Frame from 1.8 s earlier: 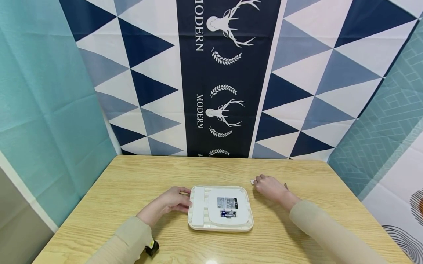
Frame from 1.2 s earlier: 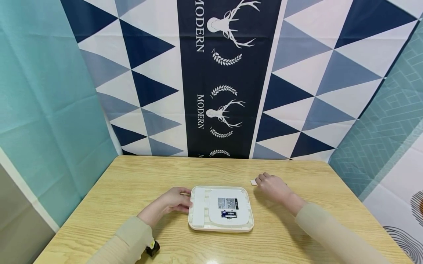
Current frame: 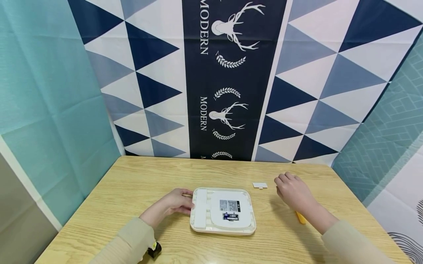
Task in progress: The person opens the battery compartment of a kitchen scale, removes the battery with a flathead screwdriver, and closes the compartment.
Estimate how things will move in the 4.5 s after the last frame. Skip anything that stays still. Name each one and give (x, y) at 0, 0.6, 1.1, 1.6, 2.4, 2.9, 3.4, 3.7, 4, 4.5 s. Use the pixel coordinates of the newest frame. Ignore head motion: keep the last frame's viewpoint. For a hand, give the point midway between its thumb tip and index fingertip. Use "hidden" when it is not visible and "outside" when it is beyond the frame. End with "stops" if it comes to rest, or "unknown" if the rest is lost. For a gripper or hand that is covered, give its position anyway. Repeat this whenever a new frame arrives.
yellow-handled flathead screwdriver: (300, 216) (300, 216) (300, 216) (300, 216) (290, 198) (286, 196) (283, 193) (280, 190) (277, 187) (272, 183)
right hand: (286, 185) (293, 190) (297, 197) (302, 203) (304, 204) (300, 200) (295, 196) (296, 192) (294, 188) (288, 184)

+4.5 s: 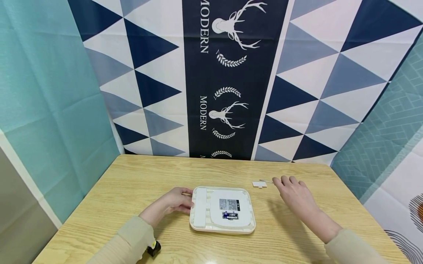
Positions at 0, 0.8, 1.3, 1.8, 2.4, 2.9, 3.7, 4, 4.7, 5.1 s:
yellow-handled flathead screwdriver: (272, 183) (260, 178) (256, 181) (252, 185) (248, 192) (247, 197) (243, 198) (241, 198) (240, 208) (239, 216)
right hand: (288, 184) (279, 184) (274, 185) (271, 193) (266, 201) (264, 205) (261, 204) stops

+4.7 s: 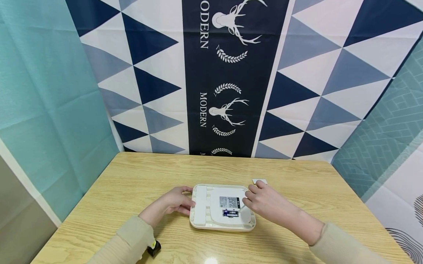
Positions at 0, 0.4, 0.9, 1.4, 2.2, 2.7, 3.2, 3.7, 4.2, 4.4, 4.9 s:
yellow-handled flathead screwdriver: (245, 205) (247, 207) (250, 208) (254, 210) (254, 212) (255, 210) (255, 208) (254, 209) (254, 210) stops
right hand: (257, 199) (259, 200) (261, 205) (265, 209) (265, 213) (267, 210) (266, 207) stops

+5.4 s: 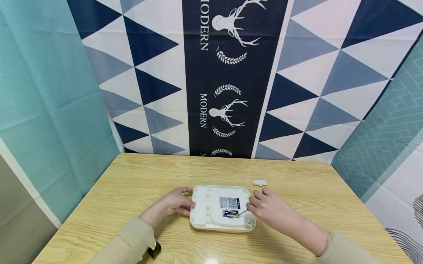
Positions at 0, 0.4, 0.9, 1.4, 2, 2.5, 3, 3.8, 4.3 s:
yellow-handled flathead screwdriver: (248, 210) (246, 210) (248, 211) (253, 212) (256, 215) (255, 212) (246, 211) (248, 211) (254, 212)
right hand: (261, 205) (259, 205) (261, 208) (264, 210) (265, 214) (264, 211) (258, 206) (259, 207) (264, 210)

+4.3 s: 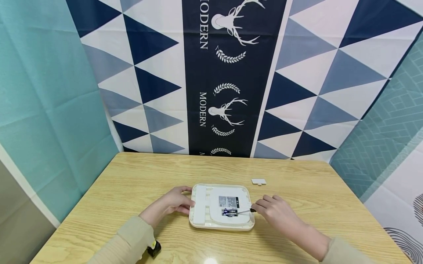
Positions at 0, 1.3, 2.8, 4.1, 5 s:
yellow-handled flathead screwdriver: (252, 210) (255, 209) (271, 186) (283, 181) (281, 185)
right hand: (263, 208) (265, 210) (281, 187) (293, 183) (290, 187)

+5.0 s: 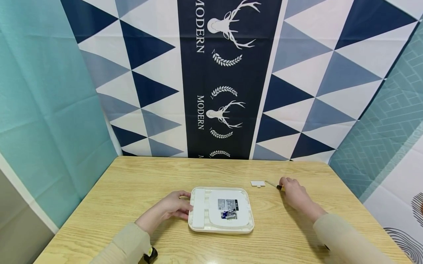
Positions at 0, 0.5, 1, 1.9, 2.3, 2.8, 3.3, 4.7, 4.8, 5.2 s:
yellow-handled flathead screwdriver: (280, 187) (279, 188) (287, 192) stops
right hand: (290, 188) (289, 190) (288, 188) (282, 185) (277, 183) (266, 187) (253, 194) (240, 211) stops

